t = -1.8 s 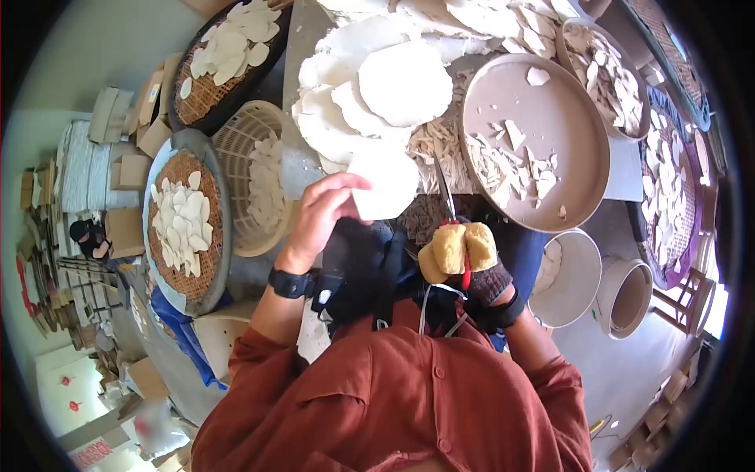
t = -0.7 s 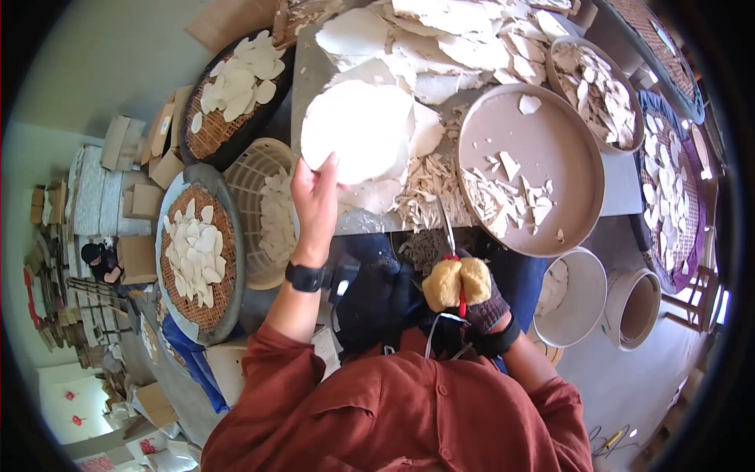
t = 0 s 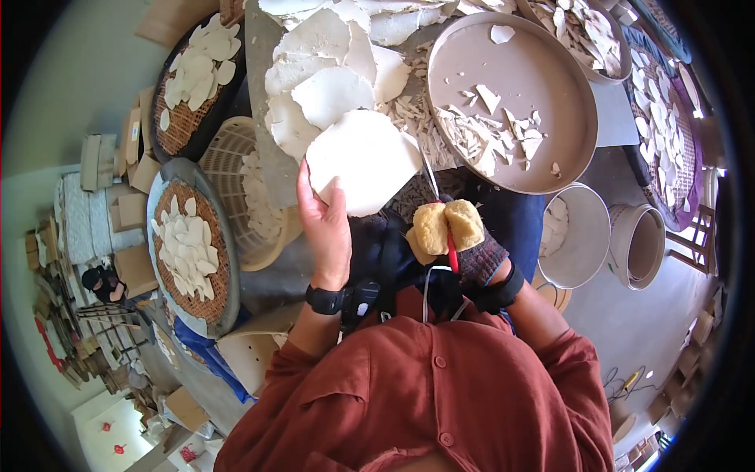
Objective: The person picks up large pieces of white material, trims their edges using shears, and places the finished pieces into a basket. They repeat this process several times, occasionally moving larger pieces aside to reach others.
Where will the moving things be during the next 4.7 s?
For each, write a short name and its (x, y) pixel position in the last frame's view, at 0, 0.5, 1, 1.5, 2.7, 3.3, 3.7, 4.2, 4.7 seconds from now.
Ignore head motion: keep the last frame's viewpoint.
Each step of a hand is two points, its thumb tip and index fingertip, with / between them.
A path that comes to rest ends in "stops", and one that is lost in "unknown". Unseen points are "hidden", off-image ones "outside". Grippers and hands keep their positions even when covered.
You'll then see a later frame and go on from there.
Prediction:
broad rounded white slice: (362, 162) (361, 164) (371, 174) (374, 178) (366, 163) (368, 166) (372, 175) (372, 175) (367, 172)
left hand: (345, 182)/(309, 159) (347, 184)/(313, 146) (357, 193)/(325, 149) (360, 195)/(336, 147) (355, 185)/(315, 138) (362, 190)/(326, 150) (360, 200)/(335, 159) (347, 193)/(329, 159) (348, 189)/(326, 154)
right hand: (451, 209)/(428, 208) (436, 227)/(421, 225) (442, 213)/(426, 209) (445, 212)/(430, 206) (449, 203)/(429, 207) (439, 214)/(421, 210) (436, 226)/(423, 213) (435, 229)/(427, 210) (431, 225)/(422, 214)

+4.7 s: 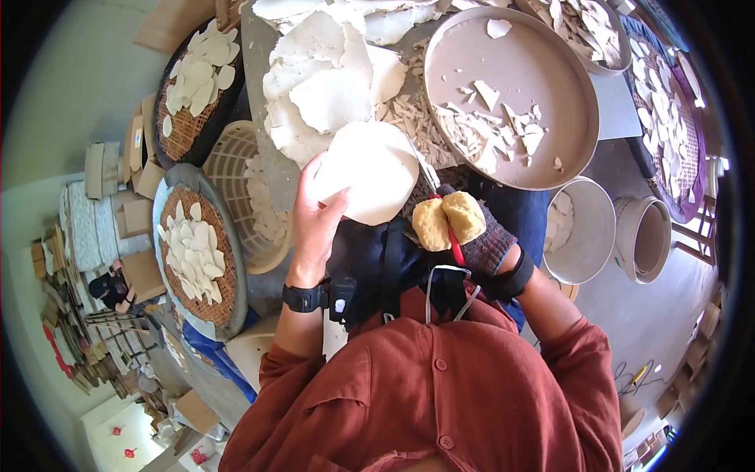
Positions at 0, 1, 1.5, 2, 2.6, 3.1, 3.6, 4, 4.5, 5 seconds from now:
shears with padded red handles: (438, 197) (434, 199) (433, 206) (434, 207) (442, 218) (417, 233) (431, 200) stops
broad rounded white slice: (367, 172) (367, 179) (365, 182) (360, 177) (155, 110) (129, 154) hidden hidden hidden hidden
small rounded white slice: (332, 99) (332, 99) (332, 99) (332, 99) (332, 99) (318, 90) (334, 169) (366, 171) (376, 171) (375, 174)
left hand: (348, 191)/(324, 157) (354, 191)/(324, 148) (354, 193)/(331, 146) (339, 178)/(324, 144) (213, 131)/(197, 122) (331, 127)/(307, 103) (311, 182)/(303, 163) (368, 189)/(324, 169) (379, 187)/(338, 159) (377, 188)/(343, 150)
right hand: (432, 224)/(423, 213) (442, 219)/(424, 212) (438, 224)/(424, 219) (445, 219)/(427, 213) (455, 226)/(439, 235) (413, 229)/(400, 229) (447, 221)/(426, 213) (426, 221)/(415, 207) stops

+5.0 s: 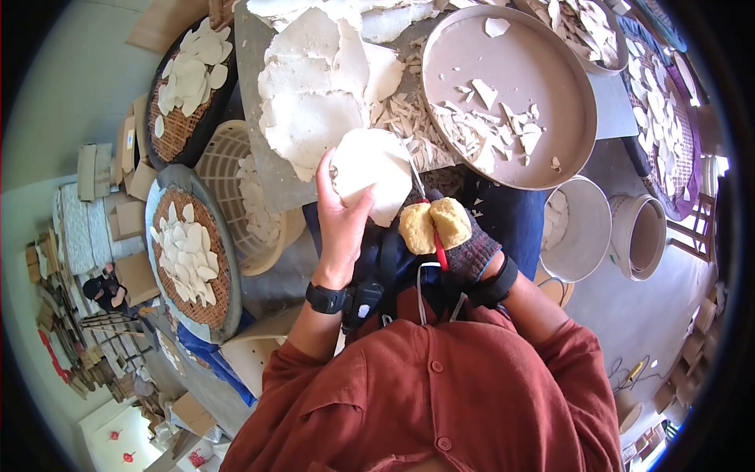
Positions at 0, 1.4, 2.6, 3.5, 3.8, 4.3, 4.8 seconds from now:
small rounded white slice: (372, 175) (377, 177) (345, 161) (341, 158) (338, 166) (350, 169) (377, 167)
left hand: (374, 189)/(339, 150) (371, 197)/(342, 155) (337, 168)/(309, 144) (333, 164)/(317, 135) (342, 176)/(341, 168) (352, 177)/(350, 170) (371, 183)/(348, 152)
right hand: (424, 221)/(414, 213) (435, 210)/(417, 212) (419, 241)/(410, 220) (421, 240)/(421, 225) (437, 233)/(415, 225) (440, 229)/(419, 223) (426, 210)/(415, 198)

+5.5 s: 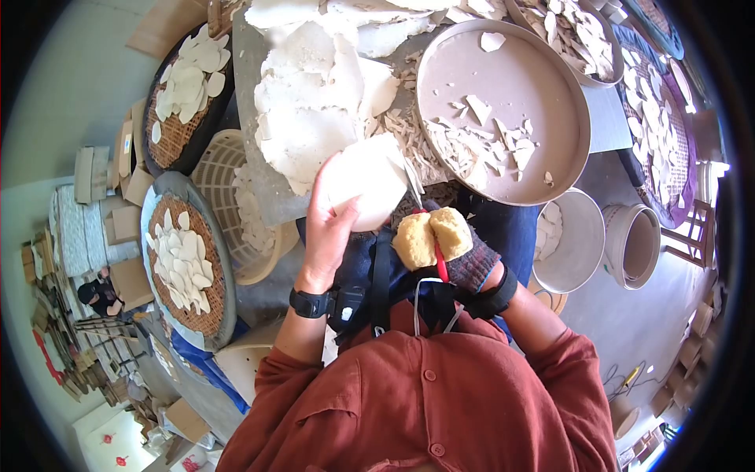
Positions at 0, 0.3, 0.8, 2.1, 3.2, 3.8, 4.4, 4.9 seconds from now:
shears with padded red handles: (422, 211) (423, 210) (426, 213) (411, 222) (413, 220) (419, 231) (428, 214) (462, 177)
small rounded white slice: (365, 182) (368, 185) (373, 199) (355, 195) hidden hidden hidden hidden
large ragged white slice: (307, 142) (307, 142) (307, 142) (307, 142) (307, 142) (301, 145) (294, 179) (388, 172)
left hand: (360, 196)/(336, 157) (368, 200)/(348, 162) (367, 209)/(353, 161) (337, 188)/(332, 159) (207, 225)/(208, 213) (281, 163)/(262, 166) (258, 174)/(245, 169) (385, 250)/(383, 220)
right hand: (416, 245)/(407, 225) (419, 244)/(410, 221) (436, 218)/(420, 213) (414, 243)/(402, 235) (430, 231)/(412, 229) (430, 249)/(416, 249) (445, 228)/(420, 217) (432, 215)/(437, 186)

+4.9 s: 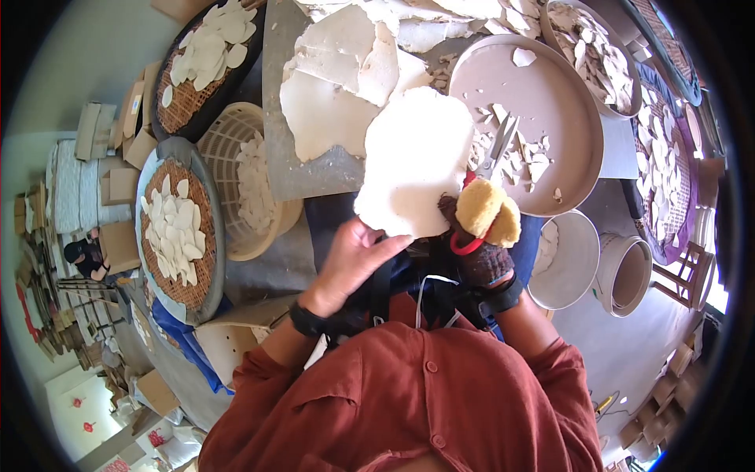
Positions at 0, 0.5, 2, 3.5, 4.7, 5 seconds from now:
shears with padded red handles: (481, 179) (463, 208) (450, 227) (421, 234) (407, 220) (409, 207)
large ragged white slice: (415, 162) (381, 155) (361, 164) (361, 167) (331, 114) (367, 137)
left hand: (404, 237)/(404, 208) (345, 193)/(338, 164) (307, 168)/(300, 142) (323, 164)/(333, 171) (321, 150)/(322, 137) (350, 172)/(344, 157)
right hand: (448, 211)/(455, 184) (483, 233)/(457, 221) (464, 239)/(441, 231) (436, 232)/(412, 229) (421, 228)/(406, 224) (427, 217)/(405, 211)

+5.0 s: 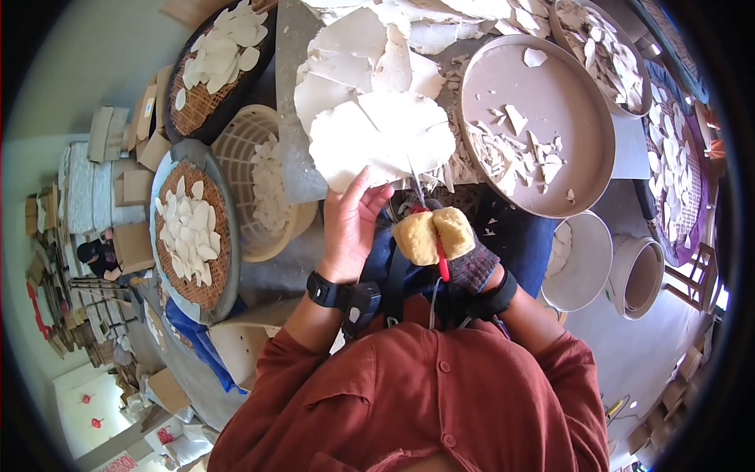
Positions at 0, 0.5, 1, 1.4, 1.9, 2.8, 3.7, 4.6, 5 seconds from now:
shears with padded red handles: (423, 209) (425, 210) (425, 202) (433, 204) (437, 212) (441, 210) (430, 216) (436, 213) (438, 214)
large ragged white slice: (381, 139) (382, 141) (371, 145) (378, 192) (371, 177) (383, 186) (365, 166) (376, 173) (381, 182)
left hand: (365, 174)/(359, 159) (363, 167)/(342, 146) (363, 169)/(344, 146) (369, 209)/(356, 166) (363, 195)/(335, 163) (373, 202)/(353, 162) (372, 183)/(354, 163) (377, 187)/(367, 168) (379, 194)/(372, 172)
right hand: (441, 219)/(420, 213) (431, 231)/(416, 222) (418, 228)/(414, 224) (427, 231)/(421, 217) (426, 249)/(423, 232) (438, 229)/(424, 228) (418, 253)/(418, 232) (423, 249)/(419, 233) (426, 250)/(424, 235)

